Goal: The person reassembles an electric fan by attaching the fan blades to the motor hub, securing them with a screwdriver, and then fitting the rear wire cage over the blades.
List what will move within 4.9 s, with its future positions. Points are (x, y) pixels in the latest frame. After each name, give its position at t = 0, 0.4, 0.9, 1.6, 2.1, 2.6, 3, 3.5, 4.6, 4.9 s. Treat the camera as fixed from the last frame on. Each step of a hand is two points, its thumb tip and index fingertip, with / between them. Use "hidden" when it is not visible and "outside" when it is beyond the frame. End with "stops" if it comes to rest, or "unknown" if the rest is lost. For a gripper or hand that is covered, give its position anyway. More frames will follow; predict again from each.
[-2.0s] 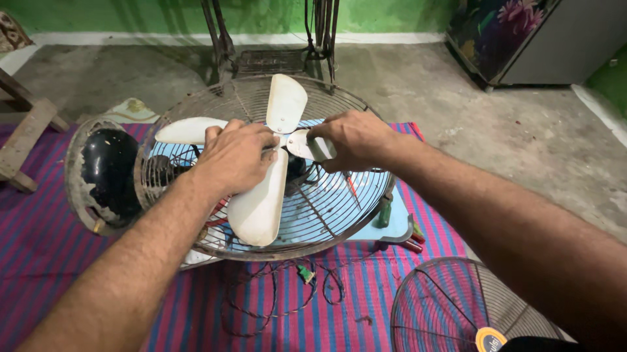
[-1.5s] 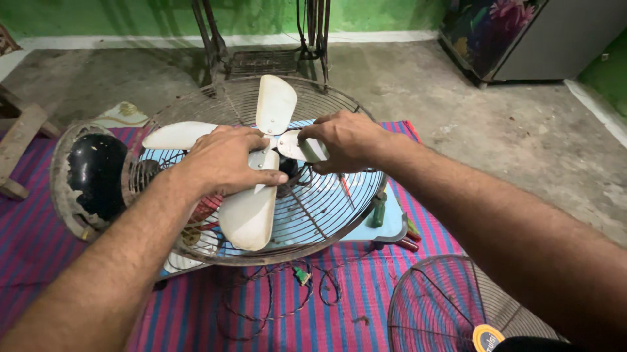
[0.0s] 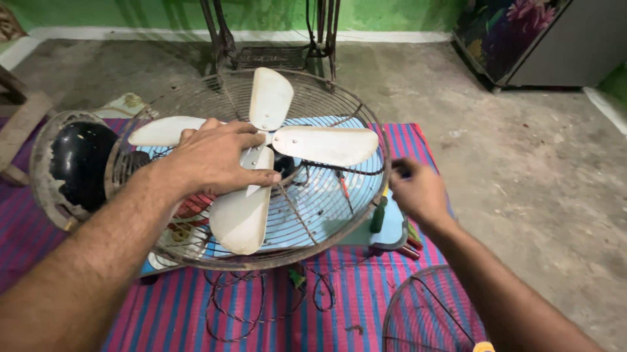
red-shafted screwdriver with black handle: (343, 184) hidden hidden (353, 187) (393, 211) (403, 198) (410, 189) (380, 161) (306, 170) (308, 177)
left hand: (278, 186)/(260, 142) (271, 189)/(259, 142) (269, 191)/(257, 142) (271, 187)/(260, 139) (273, 189)/(261, 142) (277, 187)/(261, 141) (277, 188)/(262, 140) (277, 189)/(263, 141) (269, 196)/(264, 144) (260, 199)/(263, 147)
right hand: (390, 172)/(394, 166) (359, 193)/(349, 179) (354, 200)/(338, 181) (362, 200)/(347, 184) (408, 220)/(401, 208) (418, 194)/(417, 190) (419, 182)/(422, 175) (385, 167)/(376, 148) (324, 191)/(321, 182) (313, 197)/(316, 188)

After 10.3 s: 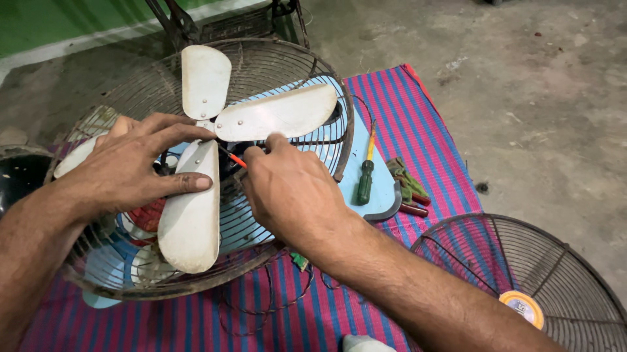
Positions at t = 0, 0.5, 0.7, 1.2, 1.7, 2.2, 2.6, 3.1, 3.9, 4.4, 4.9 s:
red-shafted screwdriver with black handle: (243, 164) (242, 158) (239, 158) (238, 156) (237, 155) (234, 152) (235, 153) (235, 152) (235, 154) (231, 153) (236, 153)
left hand: (211, 191)/(207, 139) (210, 193)/(206, 142) (211, 191)/(206, 142) (210, 190)/(203, 143) (209, 191)/(204, 142) (211, 190)/(206, 140) (210, 188)/(205, 139) (210, 189)/(205, 141) (202, 189)/(199, 129) (206, 190)/(203, 127) (211, 189)/(205, 127)
right hand: (248, 177)/(260, 166) (263, 183)/(262, 173) (255, 175)/(260, 172) (253, 172)/(259, 170) (255, 170)/(258, 159) (257, 175)/(258, 156) (253, 174)/(258, 164) (249, 171)/(259, 169) (253, 178)/(257, 180) (241, 185)/(245, 185) (247, 171)/(256, 167)

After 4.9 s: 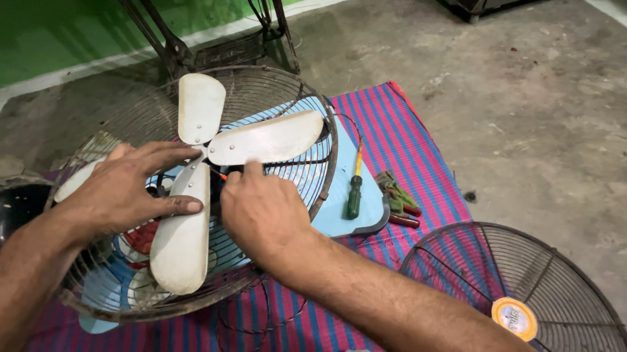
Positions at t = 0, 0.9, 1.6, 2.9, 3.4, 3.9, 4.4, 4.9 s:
white four-blade fan propeller: (200, 153) (202, 150) (190, 153) (180, 152) (180, 151) (188, 153) (174, 153) (171, 150)
red-shafted screwdriver with black handle: (225, 178) (227, 176) (241, 169) (251, 159) (255, 160) (254, 155) (231, 166) (245, 159)
left hand: (202, 213)/(197, 154) (208, 211)/(197, 156) (204, 222)/(187, 156) (209, 226)/(181, 157) (225, 218)/(191, 163) (163, 194)/(158, 145) (153, 205)/(150, 167) (173, 210)/(148, 183)
right hand: (236, 195)/(244, 191) (245, 201)/(248, 194) (255, 177)/(253, 172) (250, 172)/(252, 144) (252, 170)/(258, 150) (254, 165)/(264, 149) (214, 235)/(243, 157) (254, 190)/(260, 156)

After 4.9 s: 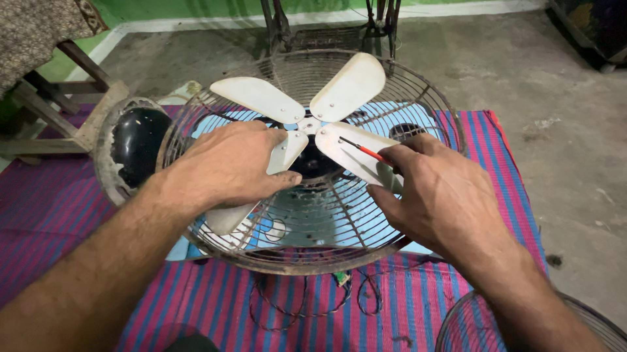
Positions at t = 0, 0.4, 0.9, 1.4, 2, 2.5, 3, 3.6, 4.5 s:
red-shafted screwdriver with black handle: (375, 155) (382, 155) (387, 157) (390, 157) (362, 180) (371, 176) (393, 160) (390, 147) (355, 165)
left hand: (294, 183)/(273, 149) (301, 187)/(277, 155) (297, 131)/(285, 127) (295, 127)/(302, 130) (298, 143)/(298, 131) (283, 145)/(274, 127) (296, 157)/(287, 138) (312, 172)/(298, 148) (314, 185)/(291, 136)
right hand: (377, 189)/(389, 156) (384, 187)/(399, 162) (390, 183)/(400, 161) (396, 184)/(405, 166) (330, 216)/(361, 170) (370, 213)/(385, 182) (403, 185)/(405, 163) (404, 165)/(400, 138) (366, 189)/(372, 191)

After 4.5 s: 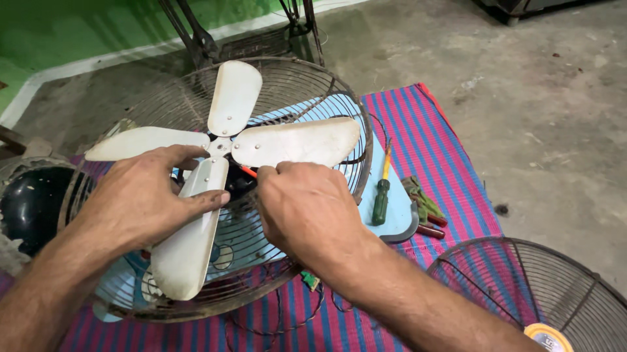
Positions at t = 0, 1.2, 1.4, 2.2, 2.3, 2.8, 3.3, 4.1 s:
red-shafted screwdriver with black handle: (254, 174) (245, 180) (246, 179) (247, 173) (244, 171) (243, 166) stops
left hand: (225, 204)/(195, 158) (230, 212)/(209, 162) (232, 211)/(211, 163) stops
right hand: (271, 196)/(279, 195) (266, 214)/(267, 198) (266, 214)/(264, 209) (262, 200)/(269, 194) (257, 194)/(264, 187) (256, 191)/(266, 184) stops

